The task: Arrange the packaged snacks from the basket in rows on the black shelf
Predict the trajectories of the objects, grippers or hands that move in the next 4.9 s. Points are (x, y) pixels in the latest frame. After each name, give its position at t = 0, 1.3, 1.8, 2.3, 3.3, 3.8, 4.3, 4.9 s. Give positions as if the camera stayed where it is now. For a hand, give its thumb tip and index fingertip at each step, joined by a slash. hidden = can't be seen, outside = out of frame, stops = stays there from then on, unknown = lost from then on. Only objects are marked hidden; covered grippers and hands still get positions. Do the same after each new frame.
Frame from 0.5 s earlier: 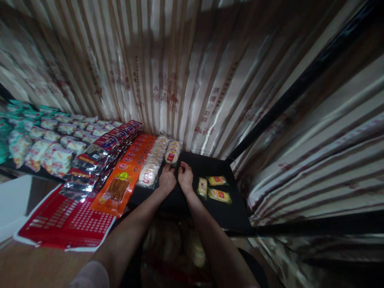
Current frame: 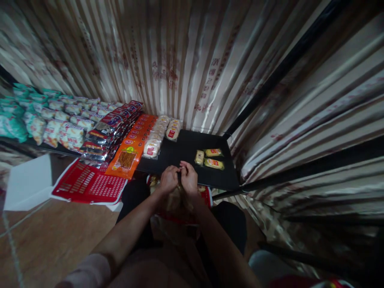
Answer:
white rice cracker packet with red label: hidden (179, 189) (176, 182) (175, 170) (172, 138) stops
left hand: (175, 173)/(181, 172) (168, 183)/(171, 178) (170, 179)/(170, 175) (168, 166)/(170, 160) (173, 149)/(173, 142) (173, 145)/(174, 139) (173, 144)/(175, 139) (180, 166)/(184, 164)
right hand: (184, 168)/(180, 163) (189, 189)/(185, 189) (186, 184)/(183, 183) (181, 172)/(181, 170) (177, 141)/(178, 142) (178, 138)/(178, 139) (178, 139)/(181, 136) (187, 166)/(183, 162)

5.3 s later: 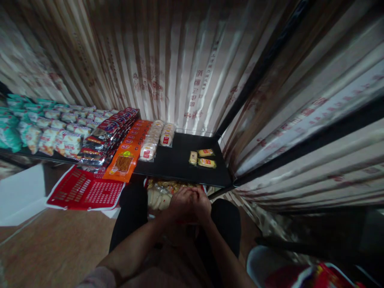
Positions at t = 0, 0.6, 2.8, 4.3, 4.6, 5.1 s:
white rice cracker packet with red label: hidden (189, 202) (169, 152) (166, 143) stops
left hand: (189, 197)/(194, 193) (185, 201)/(189, 197) (167, 160)/(168, 151) (166, 156)/(169, 148) (170, 165)/(175, 161) (188, 209)/(192, 200)
right hand: (195, 193)/(191, 189) (190, 203)/(189, 196) (173, 152)/(173, 152) (172, 149)/(174, 145) (178, 161)/(176, 157) (194, 204)/(188, 197)

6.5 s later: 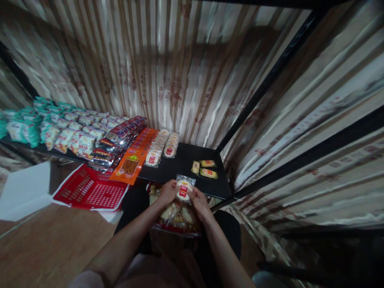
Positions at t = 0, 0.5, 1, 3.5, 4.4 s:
white rice cracker packet with red label: (184, 190) (175, 172) (171, 159) (169, 155) (169, 155)
white rice cracker packet with red label: hidden hidden hidden (188, 217) (182, 190)
left hand: (178, 186)/(179, 184) (170, 173)/(170, 169) (168, 168)/(170, 162) (187, 216)/(188, 214) (176, 184)/(177, 180)
right hand: (186, 189)/(185, 187) (178, 175)/(179, 174) (174, 161)/(174, 161) unknown

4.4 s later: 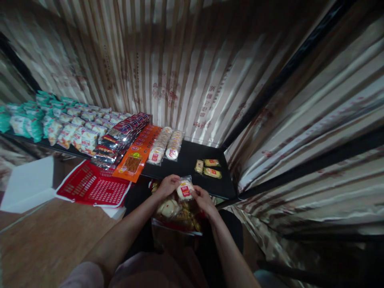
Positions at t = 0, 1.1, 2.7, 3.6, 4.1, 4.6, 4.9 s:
white rice cracker packet with red label: (185, 190) (172, 158) stops
white rice cracker packet with red label: hidden hidden hidden hidden (177, 212) (177, 210) (184, 201)
left hand: (180, 184)/(181, 180) (170, 166)/(173, 160) (174, 210)/(173, 205) (177, 203)/(181, 202) (174, 209)/(178, 206) (176, 205)/(180, 205) (182, 194)/(187, 191)
right hand: (189, 190)/(186, 189) (177, 161)/(176, 161) (179, 210)/(175, 204) (181, 204)/(179, 205) (177, 208)/(176, 208) (179, 208)/(177, 207) (188, 200)/(186, 198)

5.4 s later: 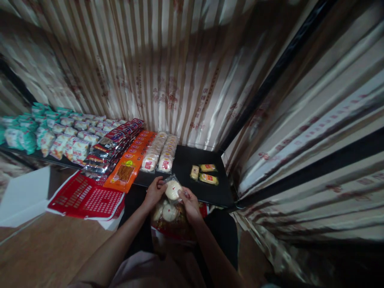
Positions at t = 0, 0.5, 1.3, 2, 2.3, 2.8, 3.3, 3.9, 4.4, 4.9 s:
white rice cracker packet with red label: (173, 190) (169, 186) (164, 185) (164, 167) stops
white rice cracker packet with red label: hidden hidden hidden hidden hidden hidden hidden (176, 205) (170, 200) (165, 193)
left hand: (167, 185)/(163, 179) (165, 181)/(165, 176) (161, 178)/(159, 174) (160, 179)/(165, 173) (160, 178)/(165, 172) (165, 210)/(168, 210) (165, 217)/(170, 212) (171, 204)/(174, 199) (167, 193)/(168, 191) (160, 183)/(161, 176)
right hand: (179, 190)/(178, 188) (173, 193)/(169, 186) (169, 183)/(170, 182) (169, 170)/(170, 170) (169, 169)/(171, 169) (176, 207)/(173, 203) (173, 221)/(170, 210) (181, 203)/(180, 205) (177, 198)/(180, 188) (169, 191)/(169, 191)

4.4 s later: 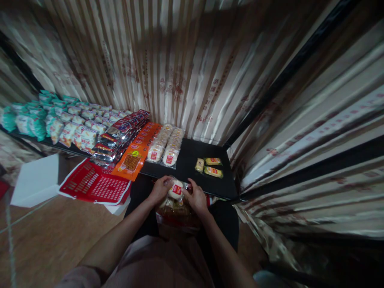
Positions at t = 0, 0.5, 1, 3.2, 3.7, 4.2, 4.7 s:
white rice cracker packet with red label: (176, 190) (171, 183) (168, 167) (168, 161) stops
white rice cracker packet with red label: hidden hidden hidden (176, 201) (173, 199) (165, 187) (161, 193)
left hand: (173, 184)/(174, 182) (166, 173)/(167, 166) (164, 174)/(168, 167) (169, 212)/(173, 200) (173, 207)/(175, 198) (163, 192)/(163, 187) (155, 190)/(165, 187)
right hand: (183, 189)/(185, 180) (175, 181)/(175, 181) (172, 166)/(173, 168) (180, 198)/(181, 198) (172, 196)/(174, 193) (175, 191)/(178, 185) (162, 193)/(159, 182)

